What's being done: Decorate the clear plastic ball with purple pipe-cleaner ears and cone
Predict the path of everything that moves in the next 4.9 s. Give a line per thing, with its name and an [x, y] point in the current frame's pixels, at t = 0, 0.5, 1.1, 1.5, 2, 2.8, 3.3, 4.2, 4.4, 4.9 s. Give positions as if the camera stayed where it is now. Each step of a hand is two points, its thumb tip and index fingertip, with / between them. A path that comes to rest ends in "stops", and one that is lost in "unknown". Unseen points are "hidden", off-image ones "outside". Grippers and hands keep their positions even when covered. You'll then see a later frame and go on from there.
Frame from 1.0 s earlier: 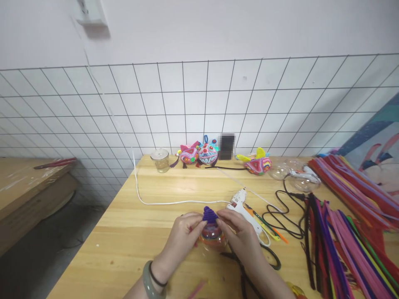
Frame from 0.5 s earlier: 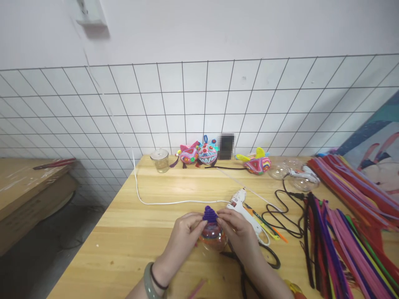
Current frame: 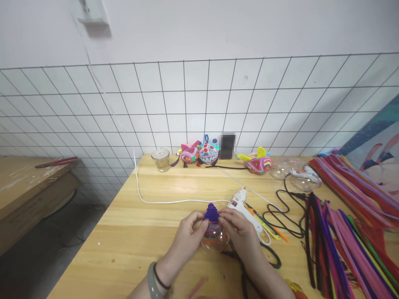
purple pipe-cleaner cone: [211, 213] [211, 214] [211, 214] [212, 214] [210, 211] [209, 211] [201, 207] [202, 207] [192, 201] [192, 205]
left hand: [210, 221]/[212, 219] [208, 219]/[213, 216] [209, 219]/[214, 218] [209, 219]/[213, 218] [208, 217]/[211, 218] [208, 217]/[210, 220] [202, 213]/[204, 212] [202, 213]/[204, 214] [193, 206]/[194, 212] unknown
right hand: [221, 218]/[215, 219] [221, 219]/[215, 220] [221, 218]/[215, 218] [221, 218]/[215, 218] [220, 227]/[221, 207] [218, 226]/[222, 207] [219, 225]/[222, 206] [214, 247]/[216, 215] [215, 243]/[218, 212] [221, 236]/[224, 209]

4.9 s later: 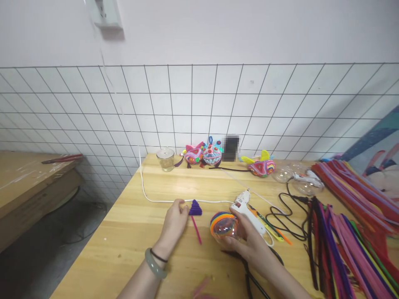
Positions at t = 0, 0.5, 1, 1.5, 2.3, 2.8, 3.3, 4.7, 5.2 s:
clear plastic ball with rainbow stripes: [224, 229] [227, 231] [215, 222] [209, 216] [199, 206] [194, 203] stops
white hot glue gun: [243, 207] [243, 207] [243, 207] [242, 206] [237, 218] [232, 231] stops
right hand: [226, 235]/[228, 209] [231, 238]/[229, 210] [235, 228]/[233, 205] [252, 220]/[247, 208] unknown

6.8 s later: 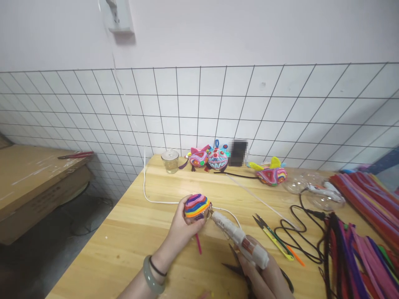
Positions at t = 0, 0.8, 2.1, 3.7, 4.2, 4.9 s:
clear plastic ball with rainbow stripes: [197, 209] [197, 209] [198, 209] [198, 210] [198, 209] [190, 203]
white hot glue gun: [238, 238] [239, 238] hidden [239, 237] [246, 233] [254, 227]
left hand: [205, 219]/[195, 197] [205, 219]/[195, 197] [205, 219]/[196, 197] [205, 219]/[195, 197] [205, 220]/[196, 197] [195, 209]/[186, 192]

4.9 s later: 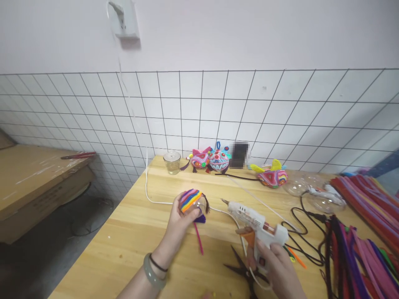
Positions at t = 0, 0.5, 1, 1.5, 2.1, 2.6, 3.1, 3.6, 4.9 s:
purple pipe-cleaner cone: [201, 218] [201, 218] [197, 215] [230, 209] [231, 220] [229, 221] [225, 222] stops
clear plastic ball with rainbow stripes: [193, 204] [174, 195] [173, 196] [196, 210] [214, 235] [216, 238] [216, 240] [215, 243] [216, 245]
white hot glue gun: [257, 227] [231, 224] [240, 215] stops
left hand: [198, 210]/[189, 193] [178, 195]/[172, 188] [178, 195]/[168, 189] [197, 209]/[191, 199] [214, 228]/[214, 215] [216, 230]/[218, 219] [214, 227]/[219, 221] [214, 223]/[219, 224] [214, 224]/[217, 226]
right hand: [254, 240]/[246, 254] [245, 238]/[241, 226] [202, 219]/[201, 216] [228, 213]/[225, 215] [234, 223]/[227, 221] [233, 224]/[226, 220] [228, 225]/[222, 221] [226, 228]/[219, 223] [226, 229]/[222, 228]

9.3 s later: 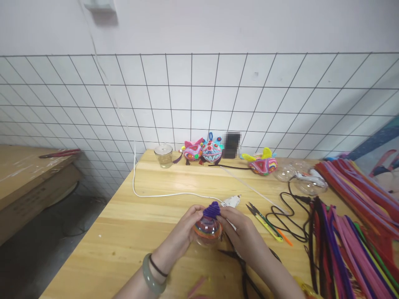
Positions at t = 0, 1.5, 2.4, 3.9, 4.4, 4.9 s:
right hand: [219, 218]/[211, 220] [219, 219]/[209, 218] [219, 220]/[205, 213] [218, 218]/[204, 212] [218, 219]/[204, 214] [218, 219]/[205, 216]

